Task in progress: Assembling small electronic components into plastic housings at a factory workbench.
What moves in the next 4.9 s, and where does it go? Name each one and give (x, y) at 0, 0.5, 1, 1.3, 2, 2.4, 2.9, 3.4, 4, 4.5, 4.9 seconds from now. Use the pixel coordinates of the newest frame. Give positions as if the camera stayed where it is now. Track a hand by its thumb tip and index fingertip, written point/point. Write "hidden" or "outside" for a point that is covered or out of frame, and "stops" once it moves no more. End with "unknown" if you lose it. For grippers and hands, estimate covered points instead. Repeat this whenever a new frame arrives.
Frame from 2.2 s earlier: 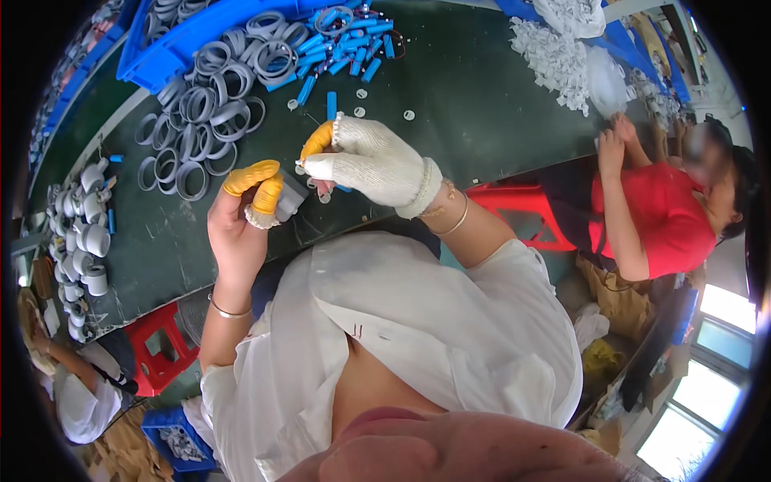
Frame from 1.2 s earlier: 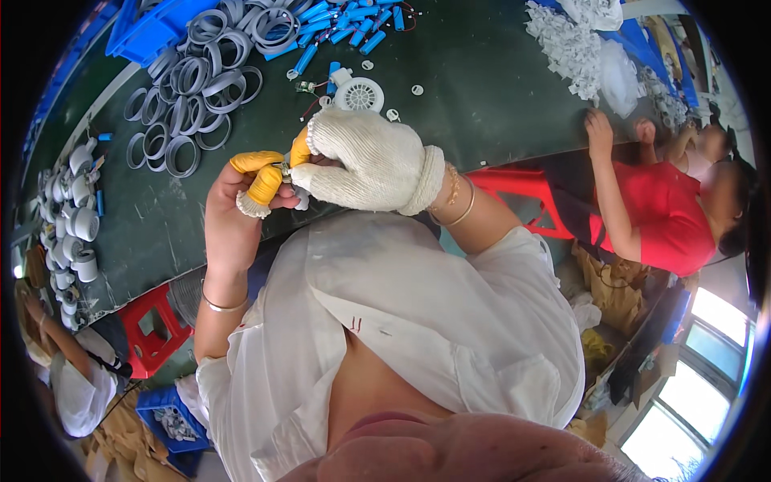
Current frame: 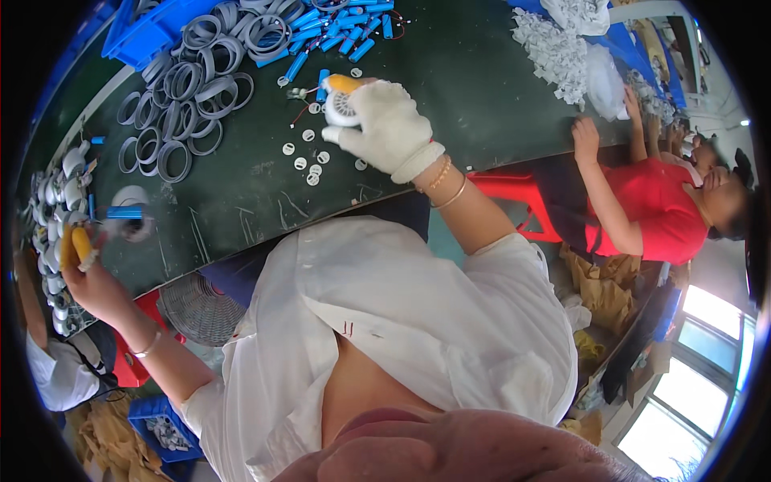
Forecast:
white plastic housing with grey ring: (130, 213) (86, 197) stops
white plastic housing: (342, 108) (267, 202) (219, 192) (243, 203) (270, 205) (264, 203) (241, 159) (251, 162) (271, 173) (315, 157) (298, 207)
grey plastic ring: hidden hidden hidden (260, 96) (298, 186) (278, 164) (263, 180) (261, 180) (274, 179) (330, 160) (312, 206)
grey plastic ring: hidden hidden hidden (252, 94) (258, 150) stops
grey plastic ring: hidden hidden hidden (243, 73) (242, 110) stops
blue battery with wires: (124, 212) (87, 239) stops
left hand: (88, 235)/(74, 228) (288, 221)/(254, 169) (216, 198)/(210, 170) (260, 208)/(237, 169) (286, 224)/(280, 174) (278, 217)/(271, 176) (224, 190)/(231, 136) (284, 209)/(239, 140) (296, 212)/(257, 146) (256, 242)/(239, 150) (288, 267)/(280, 245)
right hand: (329, 134)/(350, 98) (287, 200)/(287, 151) (249, 105)/(257, 90) (296, 112)/(291, 102) (331, 172)/(315, 165) (324, 192)/(299, 161) (293, 171)/(292, 170) (293, 182)/(286, 158) (293, 177)/(294, 127) (307, 145)/(302, 138) (295, 155)/(281, 170)

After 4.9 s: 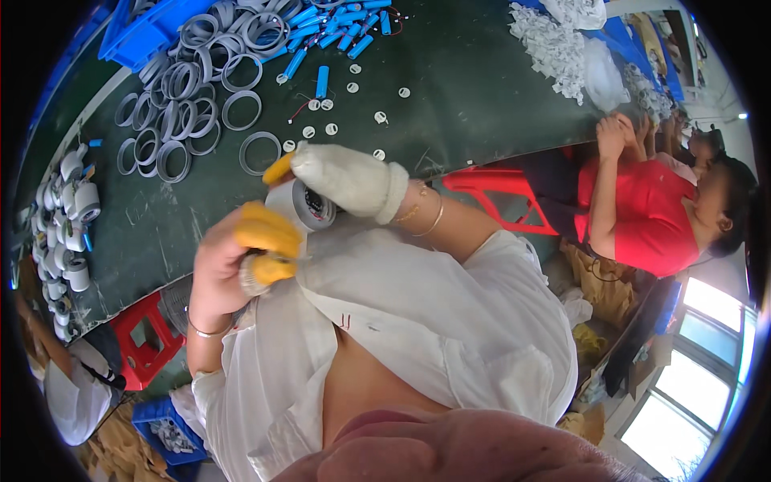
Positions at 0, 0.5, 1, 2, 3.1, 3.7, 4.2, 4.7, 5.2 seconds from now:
white plastic housing: (299, 206) (256, 208) (273, 203) hidden (143, 226) (81, 232) (81, 232) hidden hidden
grey plastic ring: (313, 205) (259, 185) hidden hidden hidden hidden hidden hidden hidden
blue battery with wires: (322, 82) (324, 125) (331, 195) hidden (131, 225) (106, 225) (106, 225) hidden hidden
left hand: (291, 267)/(282, 245) (218, 198)/(212, 171) (277, 181)/(273, 156) (262, 187)/(265, 170) (94, 227)/(77, 218) (167, 156)/(124, 144) (145, 112)/(140, 98) (206, 57)/(192, 33) (428, 242)/(449, 218)
right hand: (295, 154)/(281, 170) (300, 100)/(297, 93) (295, 165)/(271, 136) (293, 187)/(301, 165) (311, 88)/(323, 73) outside (401, 12)/(405, 8) (430, 21)/(433, 26) (424, 17)/(427, 18)

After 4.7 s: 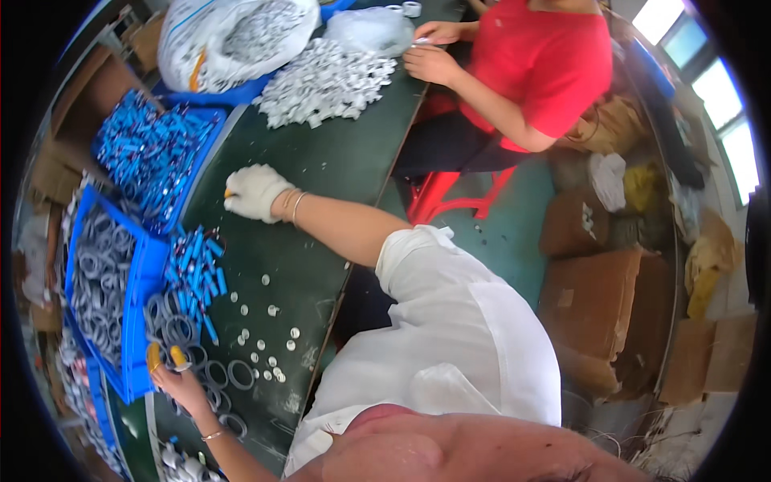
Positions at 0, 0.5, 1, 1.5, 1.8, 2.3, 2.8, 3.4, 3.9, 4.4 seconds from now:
left hand: (177, 350)/(156, 346) (351, 370)/(352, 339) (398, 356)/(392, 319) (363, 380)/(350, 344) (348, 369)/(337, 339) (388, 394)/(401, 374) (379, 373)/(371, 347) (314, 334)/(308, 316) stops
right hand: (237, 200)/(245, 194) (226, 212)/(232, 203) (226, 227)/(231, 216) (227, 227)/(234, 214) (226, 230)/(235, 217) (229, 235)/(238, 222) (230, 235)/(239, 222) (231, 236)/(240, 224) (233, 239)/(240, 228) (236, 242)/(242, 230)

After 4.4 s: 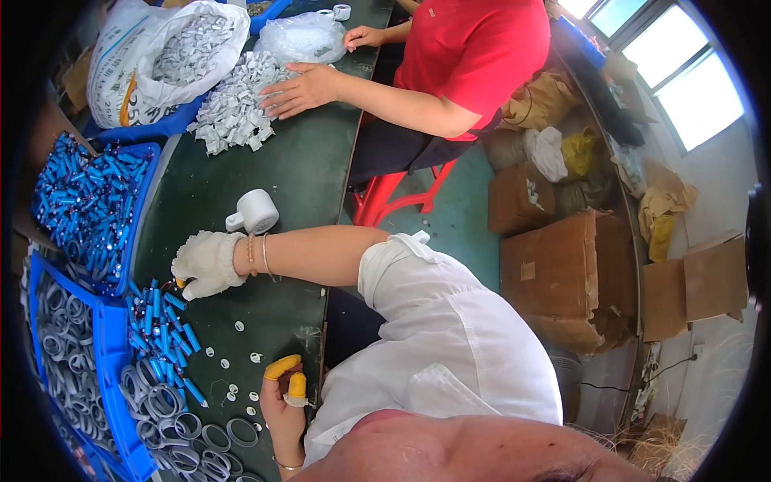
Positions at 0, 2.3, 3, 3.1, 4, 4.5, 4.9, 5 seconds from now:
white plastic housing: (255, 211) (255, 211) (255, 211) (255, 211) (255, 211) (255, 211) (232, 292) (248, 368)
right hand: (194, 295)/(197, 280) outside (625, 470)/(610, 452) (626, 468)/(610, 450) (648, 350)/(627, 394) (592, 301)/(556, 363) (254, 312)/(224, 275) (271, 372)/(228, 357)

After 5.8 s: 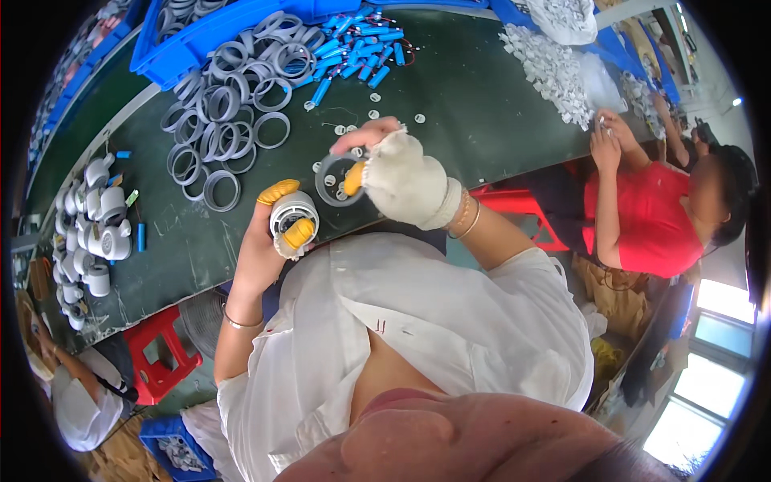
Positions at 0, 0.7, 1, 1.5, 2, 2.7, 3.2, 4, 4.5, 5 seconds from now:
white plastic housing: (294, 218) (305, 200) (313, 208) (294, 164) (303, 165) (321, 181) (355, 156) (281, 195) (280, 192) (312, 198)
grey plastic ring: (341, 178) (335, 163) (348, 182) (334, 173) (320, 182) (329, 186) (373, 154) (285, 176) (294, 175) hidden
blue battery with wires: (320, 92) (320, 92) (320, 92) (320, 92) (320, 92) (320, 92) (320, 92) (406, 135) hidden hidden
small white plastic disc: hidden hidden hidden hidden hidden hidden hidden (376, 98) (353, 126) (323, 167)
left hand: (314, 237)/(290, 187) (319, 215)/(322, 179) (318, 225)/(326, 186) (278, 177)/(286, 138) (335, 208)/(287, 143) (345, 217)/(312, 155) (332, 251)/(292, 152) (237, 193)/(233, 169) (256, 178)/(252, 153) (310, 184)/(312, 161)
right hand: (367, 171)/(346, 160) (373, 154)/(363, 136) (361, 169)/(345, 163) (364, 179)/(347, 171) (353, 189)/(345, 172) (349, 185)/(356, 139) (360, 119)/(345, 136) (409, 118)/(403, 121) (410, 109)/(429, 104) (342, 173)/(343, 163)

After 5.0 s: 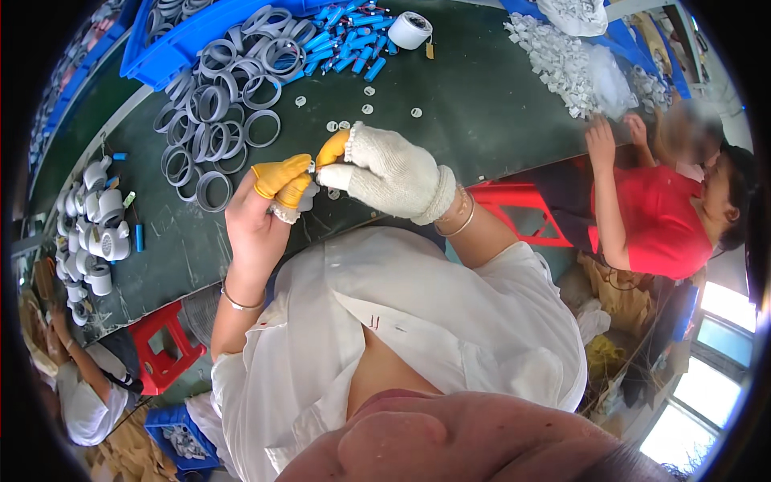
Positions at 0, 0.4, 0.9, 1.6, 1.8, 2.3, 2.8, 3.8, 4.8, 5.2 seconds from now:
white plastic housing: (306, 195) (310, 208) (318, 208) (320, 209) (316, 206) (186, 208) (104, 216) hidden hidden hidden
white plastic housing: (410, 30) (410, 30) (410, 30) (410, 30) (410, 30) (410, 30) (410, 30) (214, 195) (281, 169) (282, 167)
grey plastic ring: (261, 128) (261, 128) (261, 128) (261, 128) (261, 128) (261, 128) (261, 128) (262, 130) (297, 190) (291, 188)
small white plastic disc: (312, 167) (308, 177) (304, 187) hidden hidden hidden hidden hidden hidden hidden
left hand: (300, 185)/(301, 162) (296, 188)/(293, 166) (288, 188)/(294, 171) (306, 201)/(294, 181) (295, 195)/(284, 175) (301, 194)/(291, 182) (64, 232)/(49, 237) (188, 210)/(207, 175) (300, 220)/(269, 144) (313, 218)/(271, 149)
right hand: (331, 175)/(333, 163) (323, 179)/(322, 163) (322, 186)/(332, 169) (325, 203)/(332, 186) (319, 192)/(334, 176) (318, 202)/(321, 191) (331, 132)/(329, 116) (291, 143)/(293, 133) (333, 181)/(322, 165) (326, 181)/(312, 164)

